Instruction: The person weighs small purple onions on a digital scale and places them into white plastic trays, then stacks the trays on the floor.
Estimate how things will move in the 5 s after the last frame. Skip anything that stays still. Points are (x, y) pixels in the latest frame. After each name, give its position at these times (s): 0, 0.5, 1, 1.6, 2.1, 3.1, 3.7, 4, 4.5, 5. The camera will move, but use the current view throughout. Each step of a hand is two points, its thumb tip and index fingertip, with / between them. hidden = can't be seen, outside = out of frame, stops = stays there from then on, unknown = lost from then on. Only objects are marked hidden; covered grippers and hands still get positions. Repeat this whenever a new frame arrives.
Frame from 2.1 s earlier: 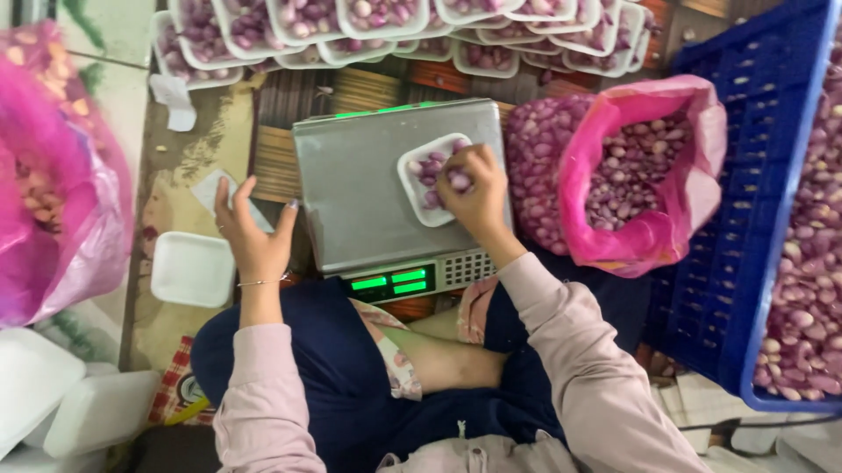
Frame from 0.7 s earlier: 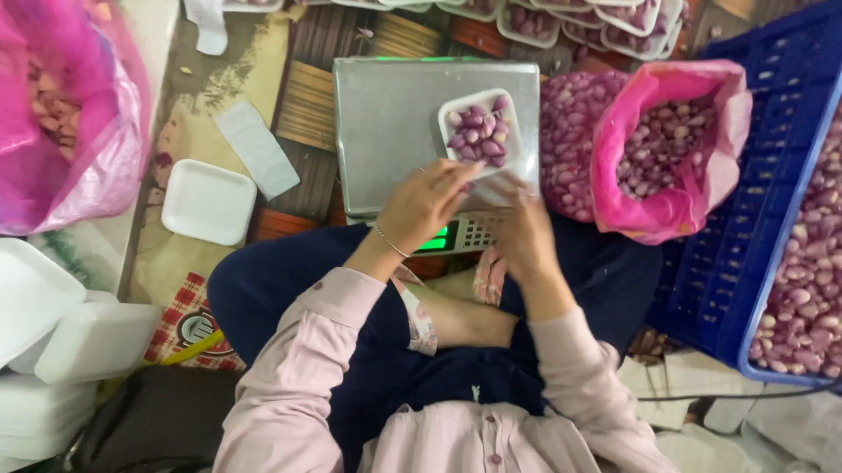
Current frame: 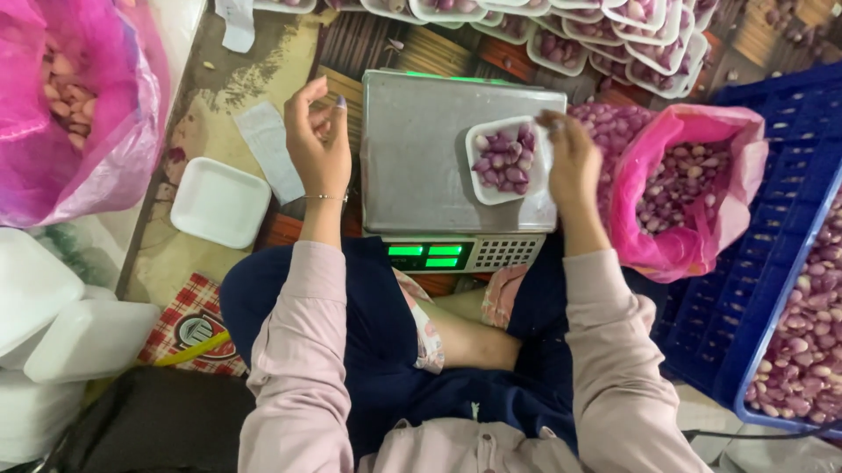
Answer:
white plastic tray: (504, 160) (504, 160) (504, 160) (504, 160) (504, 160) (504, 160) (504, 160) (504, 160) (520, 131) outside
handful of purple onions: (504, 160) (504, 160) (504, 160) (504, 160) (504, 160) (504, 160) (504, 160) (504, 160) (518, 133) outside
left hand: (338, 103)/(325, 84) (346, 105)/(337, 86) (342, 111)/(335, 92) (338, 113)/(333, 95) (342, 113)/(335, 95) (348, 113)/(342, 94) (351, 112)/(344, 94) (351, 111)/(346, 92) (354, 113)/(350, 95) (364, 103)/(359, 85)
right hand: (561, 124)/(549, 115) (640, 215)/(634, 211) (637, 239)/(627, 222) (678, 214)/(689, 207) (548, 185)/(561, 174) (500, 198)/(503, 189) (621, 192)/(645, 174) (580, 188)/(632, 154) (488, 168)/(548, 102) outside

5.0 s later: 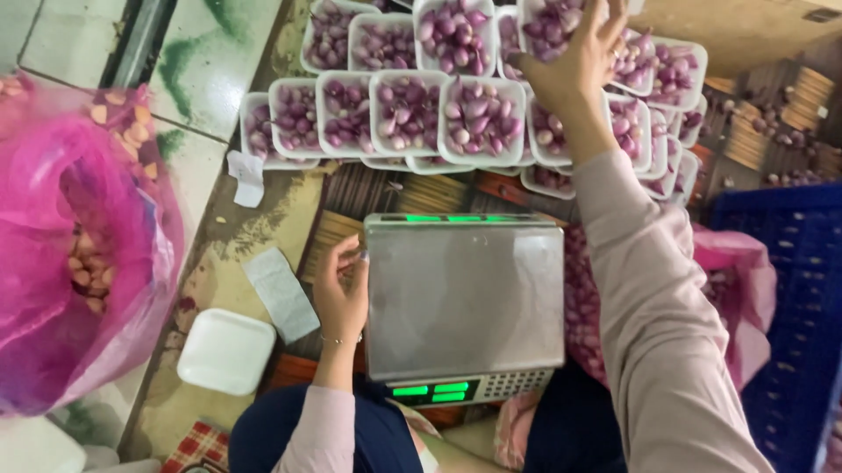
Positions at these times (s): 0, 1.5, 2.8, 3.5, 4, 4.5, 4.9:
white plastic tray: (555, 26) hidden (695, 95) (695, 95) (695, 95) hidden hidden
white plastic tray: (226, 351) (225, 340) (430, 316) stops
pink plastic bag of purple onions: (717, 296) (717, 296) (643, 309) (660, 329) (677, 321) (689, 310) (689, 312)
handful of purple onions: (554, 25) hidden (658, 72) (658, 72) hidden hidden hidden
left hand: (362, 256)/(357, 239) (257, 368)/(183, 310) (574, 233)/(578, 227) (671, 284)/(637, 267) (629, 283)/(607, 284) (632, 333)/(582, 305) (497, 361)/(471, 319)
right hand: (511, 57)/outside (727, 402)/(772, 401) (706, 319)/(697, 310) (698, 356)/(686, 344) (702, 339)/(740, 312) (615, 335)/(631, 284) (617, 326)/(624, 288)

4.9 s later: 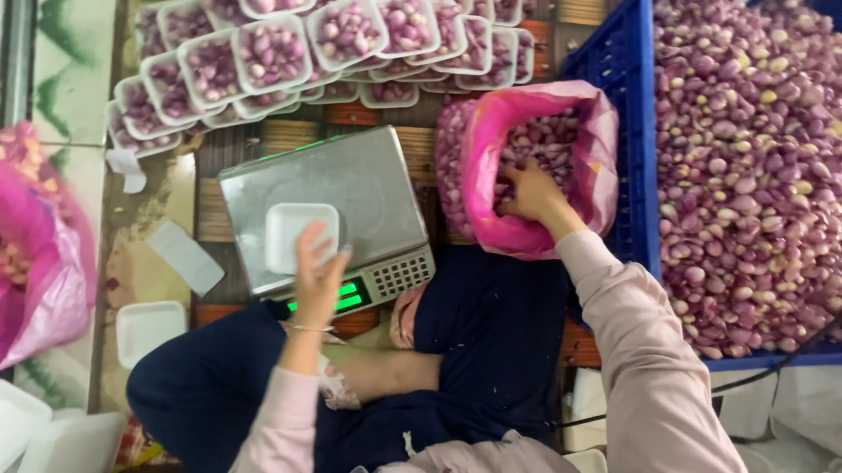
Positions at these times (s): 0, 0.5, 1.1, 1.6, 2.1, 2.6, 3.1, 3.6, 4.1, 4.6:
white plastic tray: (301, 238) (310, 237) (348, 208) (349, 207) (339, 206) stops
handful of purple onions: (516, 188) (567, 175) (371, 191) (344, 214) (338, 207) stops
left hand: (349, 253)/(320, 225) (312, 289)/(279, 213) (367, 251)/(315, 178) (360, 241)/(320, 176) (248, 219)/(195, 179) (94, 271)/(86, 262) (124, 243)/(122, 238) (137, 245)/(139, 236) (148, 243)/(149, 237) (159, 239)/(151, 236)
right hand: (499, 211)/(499, 175) (541, 170)/(553, 145) (344, 201)/(346, 177) (316, 215)/(314, 196) (429, 187)/(427, 177) (369, 177)/(366, 171) (412, 152)/(408, 142) (530, 204)/(530, 188) (523, 178)/(529, 172) (372, 207)/(374, 182)

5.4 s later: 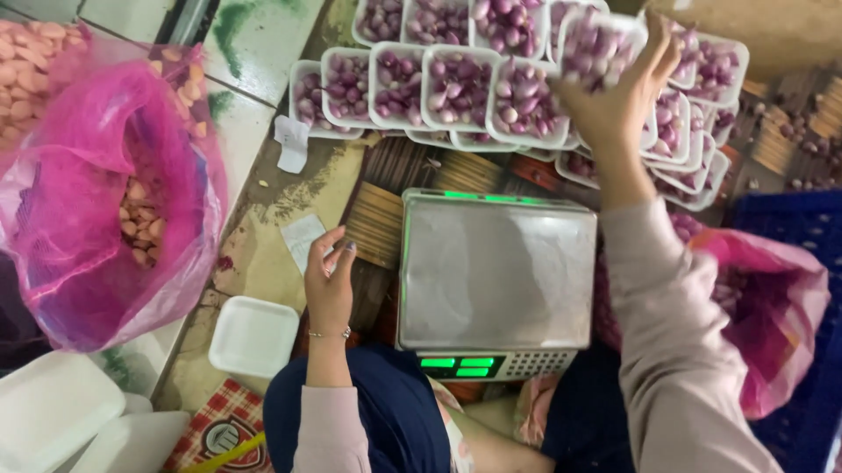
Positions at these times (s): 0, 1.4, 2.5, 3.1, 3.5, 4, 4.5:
white plastic tray: (600, 53) (614, 126) stops
white plastic tray: (254, 338) (254, 338) (372, 292) (532, 261) (532, 261) (532, 261) (543, 267)
handful of purple onions: (599, 54) (614, 124) stops
handful of purple onions: hidden hidden hidden hidden (616, 287) (704, 307) (566, 259)
left hand: (348, 246)/(343, 231) (355, 243)/(341, 224) (414, 319)/(350, 262) (497, 282)/(472, 240) (325, 324)/(293, 310) (335, 318)/(317, 307) (538, 324)/(549, 232)

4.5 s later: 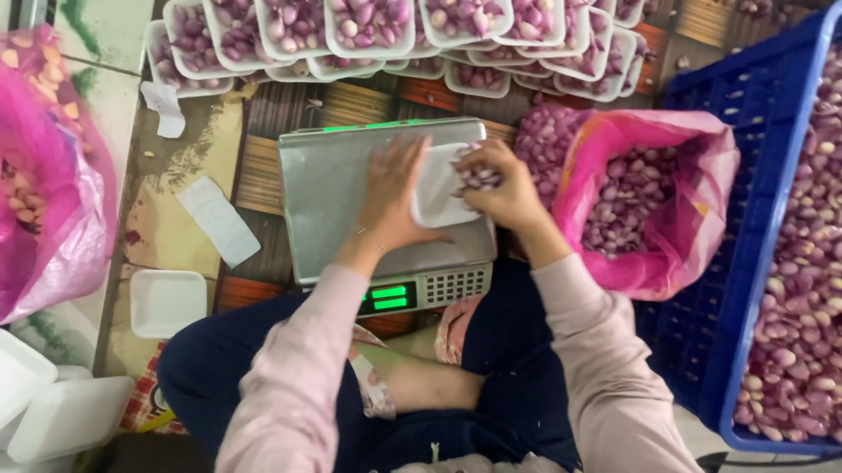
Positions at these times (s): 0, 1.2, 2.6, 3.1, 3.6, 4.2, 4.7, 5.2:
handful of purple onions: (478, 173) (459, 199) (448, 188) (450, 192) (450, 192) (447, 189) stops
left hand: (443, 240)/(421, 140) (472, 232)/(455, 140) (222, 224)/(165, 205) (213, 216)/(186, 198) (216, 217)/(188, 202) (222, 216)/(190, 198) (231, 209)/(203, 189) (229, 210)/(204, 192)
right hand: (465, 194)/(458, 168) (508, 148)/(492, 199) (434, 214)/(484, 162) (600, 238)/(596, 224) (552, 196)/(546, 191) (417, 217)/(468, 167) (446, 215)/(456, 206) (443, 216)/(449, 215)

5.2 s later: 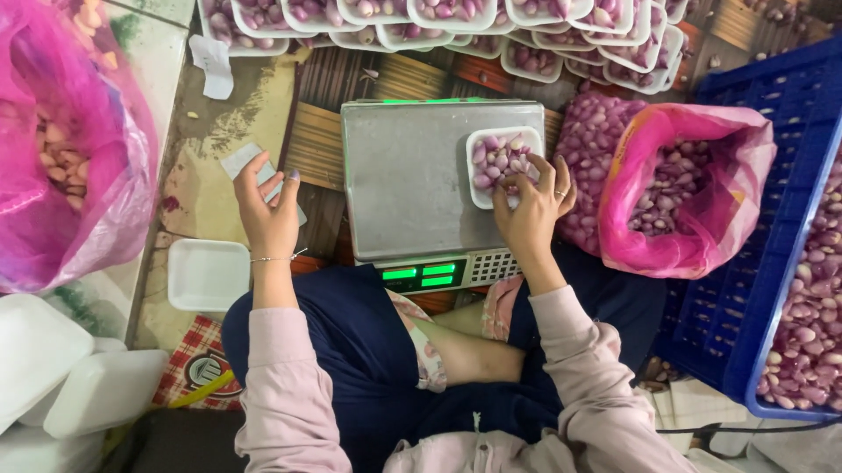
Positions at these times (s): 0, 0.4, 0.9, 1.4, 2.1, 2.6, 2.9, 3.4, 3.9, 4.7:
white plastic tray: (505, 167) (505, 167) (505, 167) (505, 161) outside outside outside outside outside hidden
white plastic tray: (209, 275) (209, 275) (209, 275) (209, 275) (209, 275) (209, 275) (209, 275) (222, 258) (353, 191) (472, 158)
handful of purple onions: (503, 163) (503, 163) (503, 163) (503, 162) outside outside outside hidden hidden hidden
left hand: (295, 174)/(268, 154) (297, 173)/(269, 154) (291, 178)/(265, 160) (294, 182)/(267, 162) (296, 171)/(277, 151) (296, 171)/(277, 152) (297, 183)/(251, 157) (257, 272)/(186, 227) (389, 199)/(307, 158) (420, 205)/(378, 166)
right hand: (501, 193)/(508, 192) (549, 233)/(546, 233) (485, 307)/(477, 278) (473, 193)/(547, 133) outside outside outside (633, 228)/(652, 183) (590, 182)/(628, 133) (577, 207)/(593, 162)

